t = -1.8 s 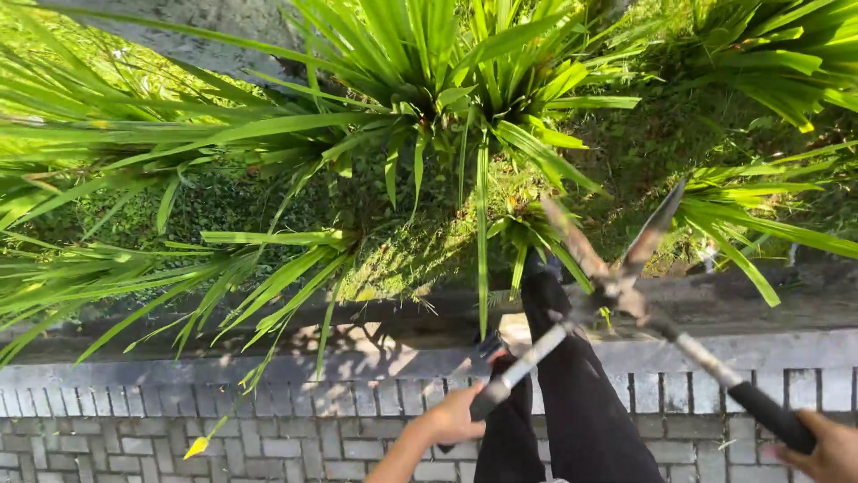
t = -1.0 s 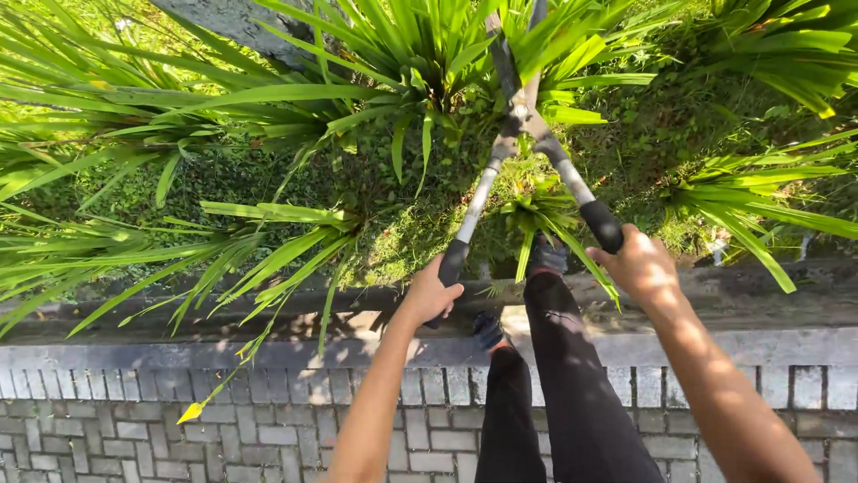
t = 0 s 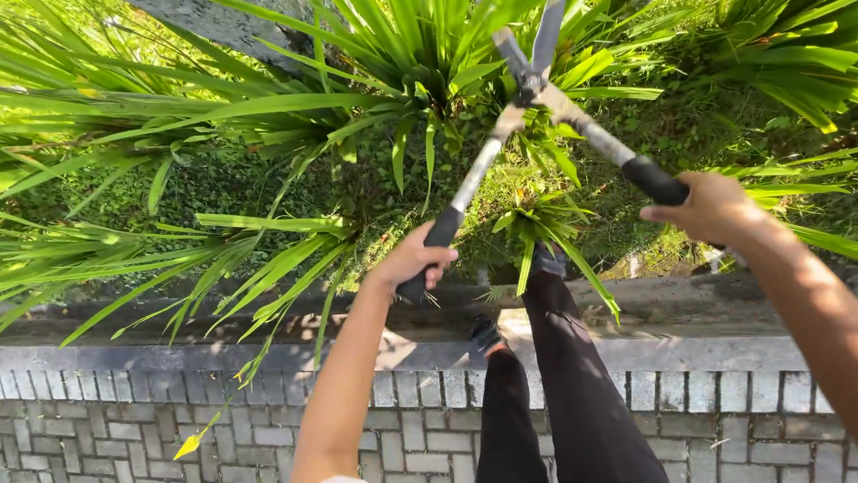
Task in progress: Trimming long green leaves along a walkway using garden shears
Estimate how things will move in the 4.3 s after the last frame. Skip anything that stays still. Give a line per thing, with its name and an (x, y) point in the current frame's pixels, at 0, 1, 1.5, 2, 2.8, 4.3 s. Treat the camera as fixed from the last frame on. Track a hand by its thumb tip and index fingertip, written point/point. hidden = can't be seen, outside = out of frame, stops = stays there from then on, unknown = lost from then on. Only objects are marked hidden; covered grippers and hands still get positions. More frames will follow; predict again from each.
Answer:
long-handled garden shears: (531, 89) (500, 269) (463, 143) (467, 162) outside (385, 61)
left hand: (457, 258)/(456, 232) (445, 434)/(444, 393) (412, 318)/(409, 289) (428, 363)/(418, 312) (349, 99)/(351, 92) (259, 295)/(301, 272)
right hand: (640, 217)/(673, 205) (630, 363)/(650, 349) (575, 263)/(605, 256) (581, 302)/(610, 284) (583, 75)/(607, 70) (625, 98)/(634, 86)

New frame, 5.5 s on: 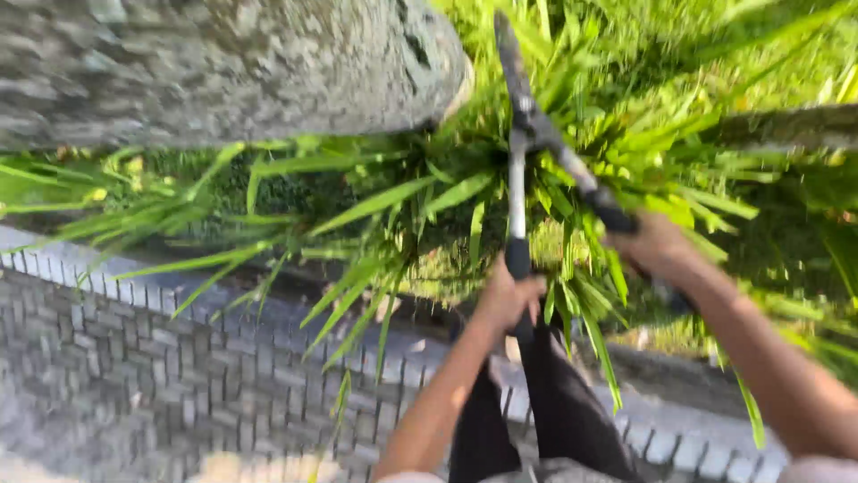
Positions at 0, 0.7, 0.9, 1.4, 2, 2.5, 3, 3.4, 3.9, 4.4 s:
long-handled garden shears: (527, 114) (552, 348) (506, 345) (468, 255) (469, 278) (459, 264) (462, 242) (480, 287) (495, 224) (541, 244)
left hand: (545, 282)/(527, 266) (429, 431)/(435, 401) (408, 428)/(415, 408) (411, 361)/(407, 349) (416, 394)/(413, 387) (370, 360)/(373, 334) (414, 372)/(410, 344) (411, 425)/(406, 401) (460, 378)/(443, 345) (457, 375)/(449, 339)
right hand: (604, 241)/(612, 231) outside/(648, 468) (598, 454)/(602, 446) (524, 358)/(539, 349) (506, 386)/(521, 380) (521, 371)/(534, 361) (490, 358)/(514, 353) (530, 418)/(549, 414) (510, 353)/(532, 345) (565, 368)/(586, 364)

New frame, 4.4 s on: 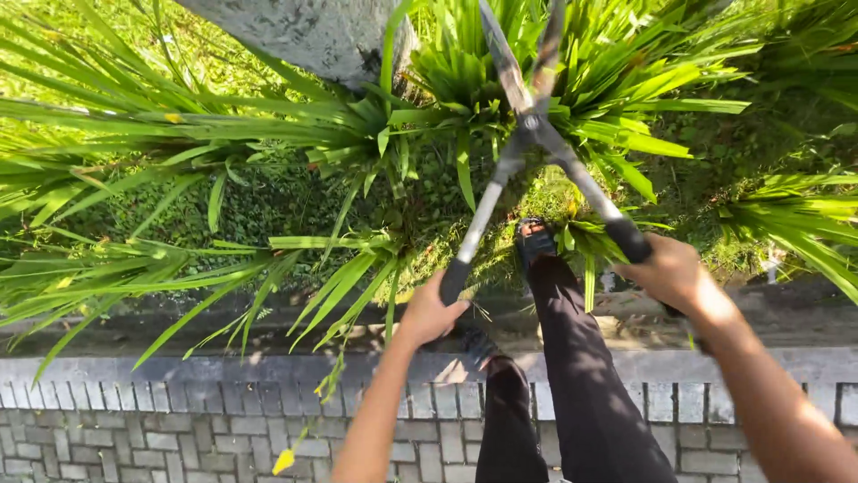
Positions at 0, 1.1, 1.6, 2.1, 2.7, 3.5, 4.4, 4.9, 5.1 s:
long-handled garden shears: (531, 123) (534, 420) outside outside outside outside (350, 331) (362, 333) (373, 343)
right hand: (607, 267)/(631, 259) outside unknown

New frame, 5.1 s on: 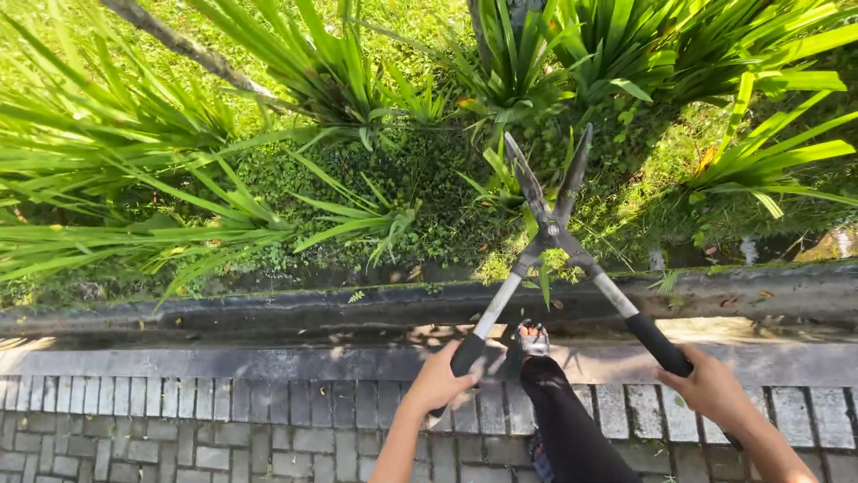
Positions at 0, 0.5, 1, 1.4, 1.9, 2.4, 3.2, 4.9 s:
long-handled garden shears: (552, 231) (541, 103) (541, 74) (540, 85) (535, 102) (478, 70) (473, 67) (469, 374)
left hand: (475, 379)/(469, 348) (475, 229)/(469, 216) (510, 211)/(500, 207) (546, 222)/(522, 218) (472, 256)/(467, 240) (431, 211)/(427, 203) (437, 223)/(435, 211) (432, 446)/(415, 451)
right hand: (652, 373)/(675, 372) (639, 210)/(651, 210) (610, 195)/(632, 196) (582, 220)/(609, 227) (644, 232)/(672, 232) (560, 169)/(583, 175) (513, 204)/(539, 215) outside

